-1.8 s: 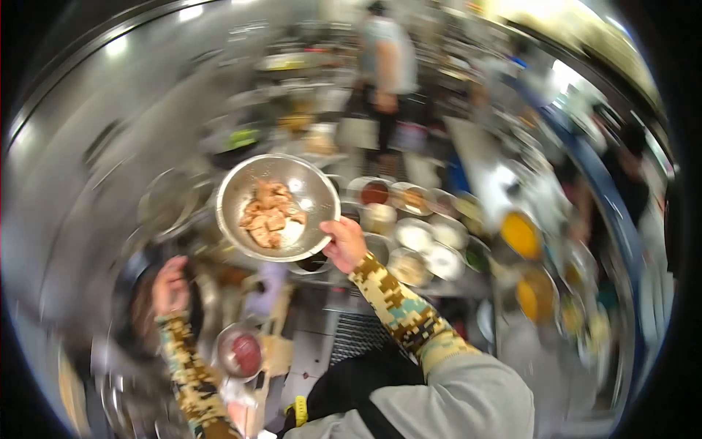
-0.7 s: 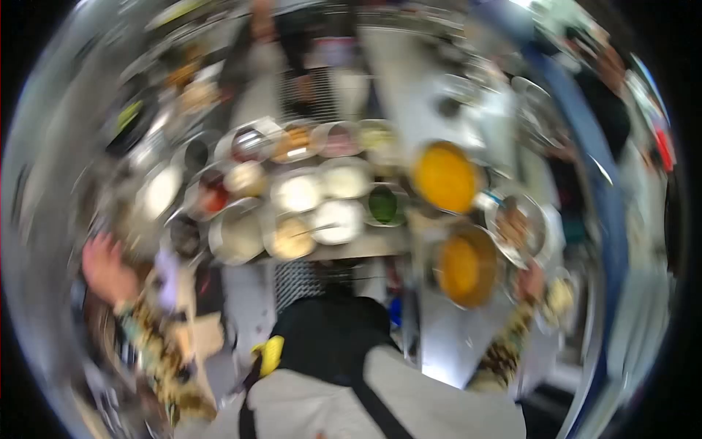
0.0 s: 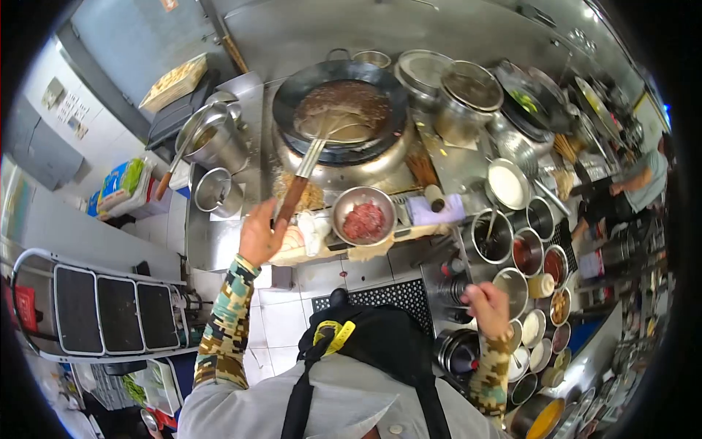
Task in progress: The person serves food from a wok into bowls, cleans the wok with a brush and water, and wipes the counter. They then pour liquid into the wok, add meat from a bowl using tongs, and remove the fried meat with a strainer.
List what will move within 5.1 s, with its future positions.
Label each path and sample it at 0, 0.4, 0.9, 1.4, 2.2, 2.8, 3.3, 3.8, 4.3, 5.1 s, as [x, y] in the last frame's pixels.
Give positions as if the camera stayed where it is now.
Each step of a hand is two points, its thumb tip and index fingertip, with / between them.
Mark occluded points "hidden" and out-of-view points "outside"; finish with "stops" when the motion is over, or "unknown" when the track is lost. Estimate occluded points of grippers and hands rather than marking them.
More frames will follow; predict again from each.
wooden-handled mesh strainer: [338, 121] [338, 121] [303, 93] [342, 113] [335, 89] [334, 100] [330, 108] [331, 92] [326, 100] [354, 72]
wire-handled mesh strainer: [472, 86] [472, 86] [464, 78] [387, 77] [368, 18] [323, 40] [330, 54] outside [314, 69] [489, 66]
batch of golden fried meat pieces: hidden hidden [329, 113] [355, 106] [323, 76] [320, 95] [317, 101] [312, 89] [306, 100] [362, 66]
left hand: [282, 220]/[274, 201] [287, 210]/[279, 180] [259, 151]/[261, 147] [320, 150]/[321, 154] [313, 141]/[324, 146] [309, 141]/[321, 145] [306, 147]/[314, 152] [304, 133]/[315, 134] [301, 149]/[310, 154] [324, 133]/[328, 142]
right hand: [472, 289]/[467, 299] [386, 224]/[399, 235] [471, 127]/[472, 130] [372, 183]/[386, 167] [404, 129]/[407, 109] [391, 157]/[391, 131] [390, 154]/[391, 135] [399, 121]/[407, 100] [379, 162]/[376, 142] [492, 154]/[493, 140]

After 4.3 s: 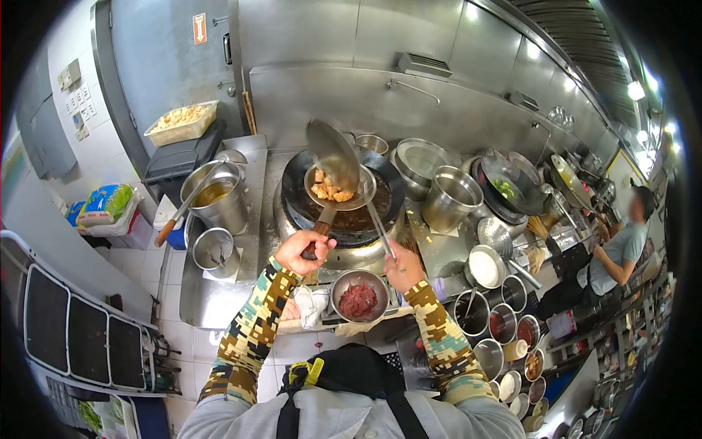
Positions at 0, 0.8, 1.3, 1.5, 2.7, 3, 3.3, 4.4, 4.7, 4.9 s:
wooden-handled mesh strainer: [339, 187] [378, 166] [458, 159] [458, 149] [280, 258] stops
wire-handled mesh strainer: [333, 155] [482, 164] [476, 165] [485, 162] [460, 182] stops
steel bowl of raw red meat: [359, 296] [359, 296] [359, 296] [359, 296] [359, 296] [361, 296] [363, 297] [387, 265] [400, 256] [398, 256]
metal tongs: [218, 257] [218, 257] [218, 257] [218, 257] [218, 257] [225, 263] [217, 260] [393, 261] [398, 251] [401, 252]
batch of golden fried meat pieces: [329, 188] [386, 167] [467, 174] [476, 200] hidden hidden hidden hidden hidden hidden
left hand: [325, 237]/[331, 241] [352, 227]/[354, 235] [449, 203]/[449, 201] [450, 204]/[450, 198] [240, 310]/[240, 307] [221, 249]/[218, 246] [221, 254]/[220, 258] [371, 272]/[369, 261] [375, 256]/[370, 249] [372, 259]/[370, 252]
right hand: [389, 255]/[387, 237] [480, 247]/[481, 235] [485, 233]/[490, 222] [488, 235]/[495, 225] [398, 286]/[398, 294] [381, 307]/[382, 313] [380, 308]/[380, 311] [419, 276]/[417, 283] [431, 271]/[427, 277] [426, 270]/[422, 275]

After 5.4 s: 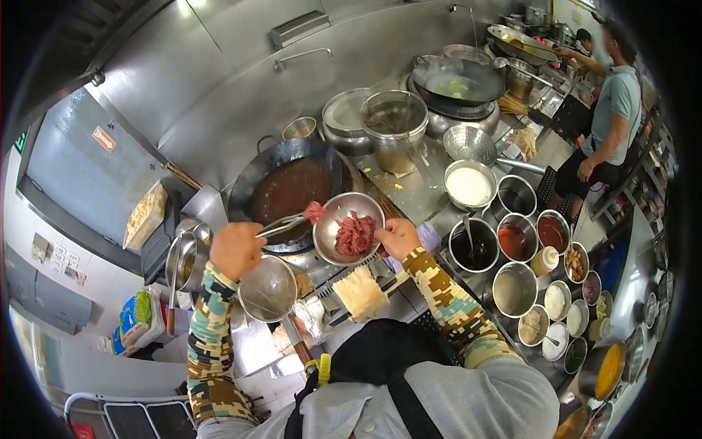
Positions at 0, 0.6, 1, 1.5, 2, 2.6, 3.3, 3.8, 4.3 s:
steel bowl of raw red meat: [349, 228] [358, 228] [332, 234] [336, 228] [348, 227] [326, 232] [354, 224] [322, 235] [327, 230]
metal tongs: [283, 224] [244, 188] [302, 236] [267, 223] [249, 195] [314, 237] [268, 223] [297, 242] [287, 228]
left hand: [263, 242]/[256, 241] [224, 207]/[215, 198] [285, 260]/[276, 255] [248, 243]/[245, 238] [234, 213]/[225, 208] [292, 253]/[285, 249] [251, 234]/[244, 230] [283, 256]/[275, 253] [266, 248]/[262, 242]
right hand: [378, 233]/[380, 240] [389, 232]/[393, 242] [363, 233]/[370, 245] [366, 230]/[370, 239] [376, 228]/[380, 238] [354, 233]/[360, 243] [379, 227]/[384, 236] [349, 233]/[358, 241] [355, 228]/[359, 239]

